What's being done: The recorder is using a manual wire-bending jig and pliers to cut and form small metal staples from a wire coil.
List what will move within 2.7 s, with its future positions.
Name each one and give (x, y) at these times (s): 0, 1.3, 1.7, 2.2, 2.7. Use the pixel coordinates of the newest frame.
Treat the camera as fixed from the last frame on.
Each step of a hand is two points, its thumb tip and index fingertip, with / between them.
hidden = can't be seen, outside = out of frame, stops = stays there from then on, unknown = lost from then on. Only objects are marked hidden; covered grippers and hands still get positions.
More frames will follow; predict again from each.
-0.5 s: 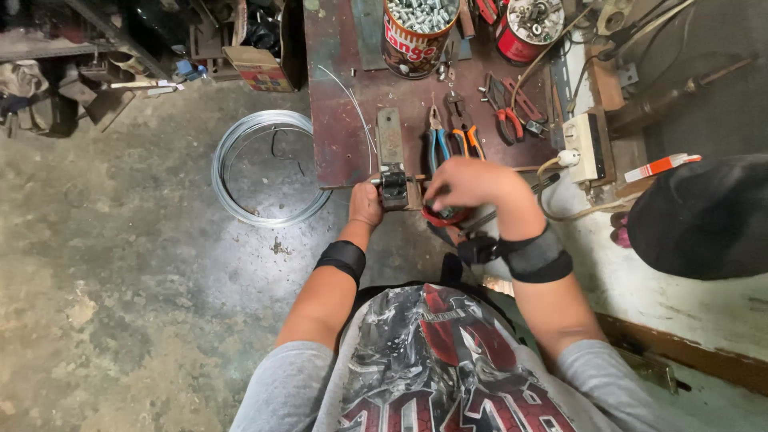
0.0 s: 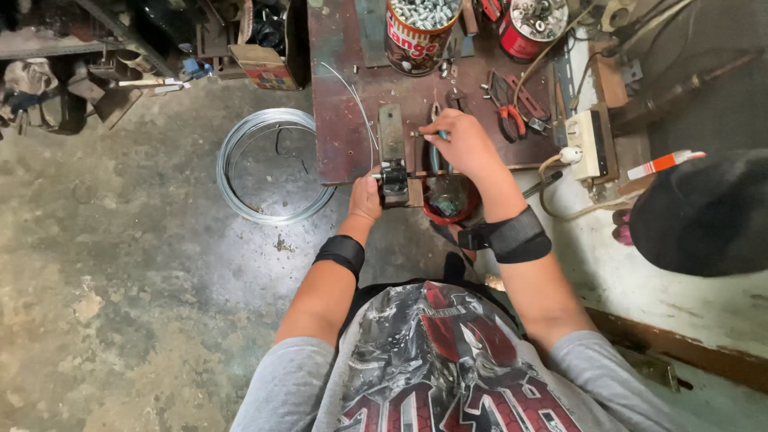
metal crank handle of the wire-bending jig: (421, 151) (419, 196) (416, 156) (420, 197) (424, 195)
left hand: (372, 177)/(388, 166) (377, 165)/(379, 184) (379, 164)/(378, 184) (381, 164)/(381, 182) (364, 172)/(370, 180)
right hand: (428, 141)/(422, 130) (425, 207)/(426, 213) (420, 146)/(419, 143) (421, 213)/(426, 216) (434, 190)/(431, 191)

